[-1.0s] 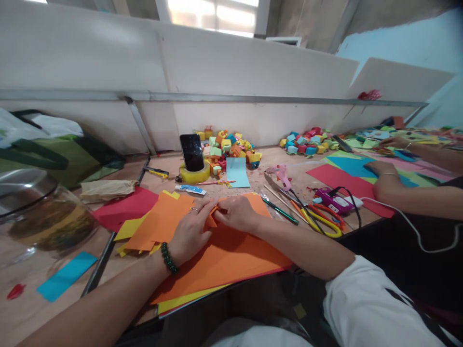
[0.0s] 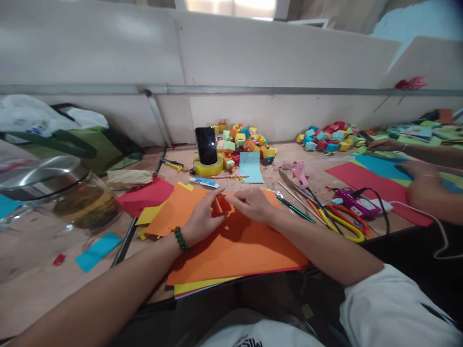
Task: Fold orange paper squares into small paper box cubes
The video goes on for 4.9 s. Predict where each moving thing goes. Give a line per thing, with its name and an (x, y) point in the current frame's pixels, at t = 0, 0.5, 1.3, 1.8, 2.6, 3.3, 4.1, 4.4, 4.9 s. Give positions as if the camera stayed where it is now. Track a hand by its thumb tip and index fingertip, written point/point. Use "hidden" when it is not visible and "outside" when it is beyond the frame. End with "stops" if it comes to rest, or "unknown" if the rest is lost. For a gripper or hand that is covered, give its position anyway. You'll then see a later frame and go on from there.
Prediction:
left hand: (224, 212)/(224, 188) (226, 221)/(230, 201) (230, 221)/(230, 205) (224, 213)/(223, 194) (224, 210)/(225, 197) (222, 216)/(228, 194) (232, 224)/(232, 197) (231, 223)/(232, 193) (232, 227)/(231, 211)
right hand: (229, 197)/(237, 208) (229, 214)/(229, 220) (227, 213)/(227, 221) (229, 209)/(230, 216) (226, 209)/(225, 210) (224, 214)/(228, 221) (222, 218)/(229, 227) (225, 215)/(228, 223) (232, 218)/(234, 225)

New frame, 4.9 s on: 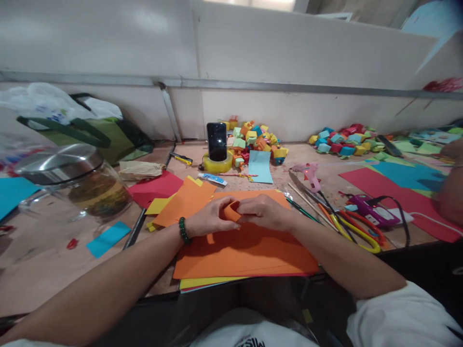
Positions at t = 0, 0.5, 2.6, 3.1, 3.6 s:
small orange paper box: (231, 211) (235, 201) (281, 198) stops
orange paper square: (190, 200) (190, 200) (190, 200) (199, 200) (217, 212)
orange paper rectangle: hidden hidden (264, 216) (254, 235) (255, 235)
left hand: (241, 225)/(240, 210) (231, 214)/(237, 190) (268, 226)/(264, 209) (202, 219)/(187, 195) (206, 224)/(208, 215)
right hand: (241, 217)/(243, 224) (232, 207)/(246, 217) (267, 234)/(264, 207) (264, 233)/(262, 206) (267, 230)/(262, 210)

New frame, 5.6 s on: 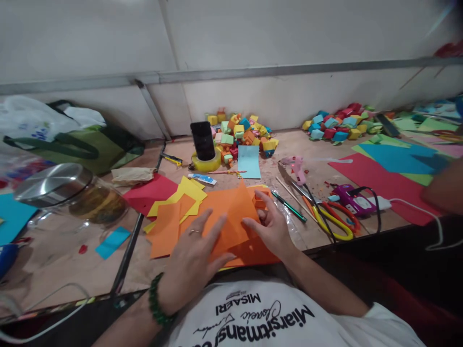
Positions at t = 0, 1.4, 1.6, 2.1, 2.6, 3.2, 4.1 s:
orange paper square: (229, 218) (230, 227) (229, 227) (232, 235) (233, 221) (236, 221) (232, 230)
left hand: (223, 246)/(219, 216) (218, 228)/(221, 228) (222, 230)/(221, 221) (219, 266)/(224, 236) (220, 229)/(211, 237) (232, 219)/(230, 210) (237, 221)/(232, 224)
right hand: (243, 217)/(253, 191) (247, 229)/(247, 199) (255, 228)/(241, 209) (250, 246)/(235, 240) (250, 225)/(256, 232) (249, 225)/(255, 231) (240, 231)/(240, 228)

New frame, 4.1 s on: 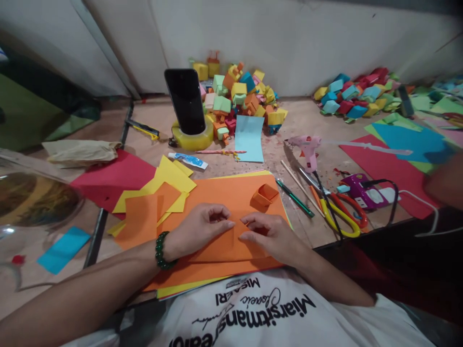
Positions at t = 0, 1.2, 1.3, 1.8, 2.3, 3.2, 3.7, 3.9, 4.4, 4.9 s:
orange paper square: (231, 241) (237, 229) (236, 229) (238, 232) (239, 247) (237, 249) (240, 249) (237, 245) (234, 251) (234, 255)
left hand: (236, 224)/(229, 225) (225, 242)/(232, 247) (224, 243)/(228, 252) (227, 248)/(224, 255) (198, 247)/(208, 249) (181, 261)/(199, 248) (211, 243)/(207, 219) (218, 240)/(215, 212) (205, 260)/(223, 227) (228, 252)/(229, 215)
right hand: (239, 232)/(238, 227) (247, 216)/(241, 209) (250, 219)/(241, 216) (250, 256)/(252, 256) (282, 254)/(267, 252) (289, 254)/(275, 252) (286, 240)/(276, 233) (252, 243)/(255, 217) (256, 243)/(248, 250) (258, 241)/(245, 244)

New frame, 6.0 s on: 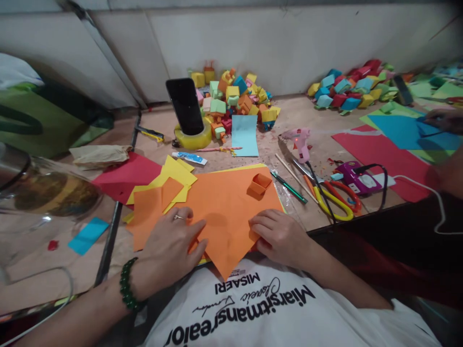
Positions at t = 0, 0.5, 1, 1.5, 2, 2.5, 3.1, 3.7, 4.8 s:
orange paper square: (226, 236) (229, 215) (230, 219) (232, 215) (227, 219) (228, 220) (228, 210) (234, 208) (229, 208)
left hand: (207, 238)/(203, 226) (206, 219)/(211, 216) (200, 231)/(216, 229) (209, 221)/(209, 202) (215, 246)/(221, 238) (207, 219)/(204, 227) (215, 209)/(206, 200) (215, 212)/(209, 217) (211, 205)/(202, 206)
right hand: (256, 233)/(252, 234) (253, 221)/(248, 203) (252, 235)/(245, 232) (272, 223)/(263, 231) (253, 227)/(246, 234) (248, 219)/(248, 212) (246, 207)/(245, 194) (254, 212)/(262, 181) (252, 208)/(251, 208)

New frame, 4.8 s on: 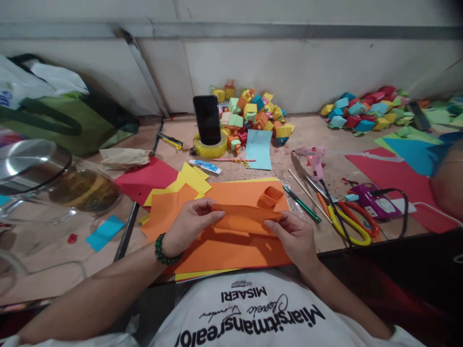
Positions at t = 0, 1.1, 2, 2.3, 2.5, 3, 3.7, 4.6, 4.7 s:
orange paper square: (243, 219) (245, 221) (239, 226) (237, 225) (238, 225) (236, 237) (239, 242) (226, 250) (225, 249)
left hand: (227, 214)/(216, 214) (224, 215)/(216, 223) (220, 218)/(215, 223) (217, 217)/(216, 221) (219, 216)/(226, 215) (211, 242)/(233, 243) (210, 248)/(229, 245) (215, 262)/(221, 243) (214, 261)/(220, 243)
right hand: (266, 221)/(265, 221) (273, 215)/(272, 220) (263, 217)/(264, 225) (259, 219)/(259, 226) (258, 220)/(259, 227) (252, 230)/(244, 235) (259, 254)/(258, 256) (234, 257)/(232, 252) (241, 259)/(242, 256)

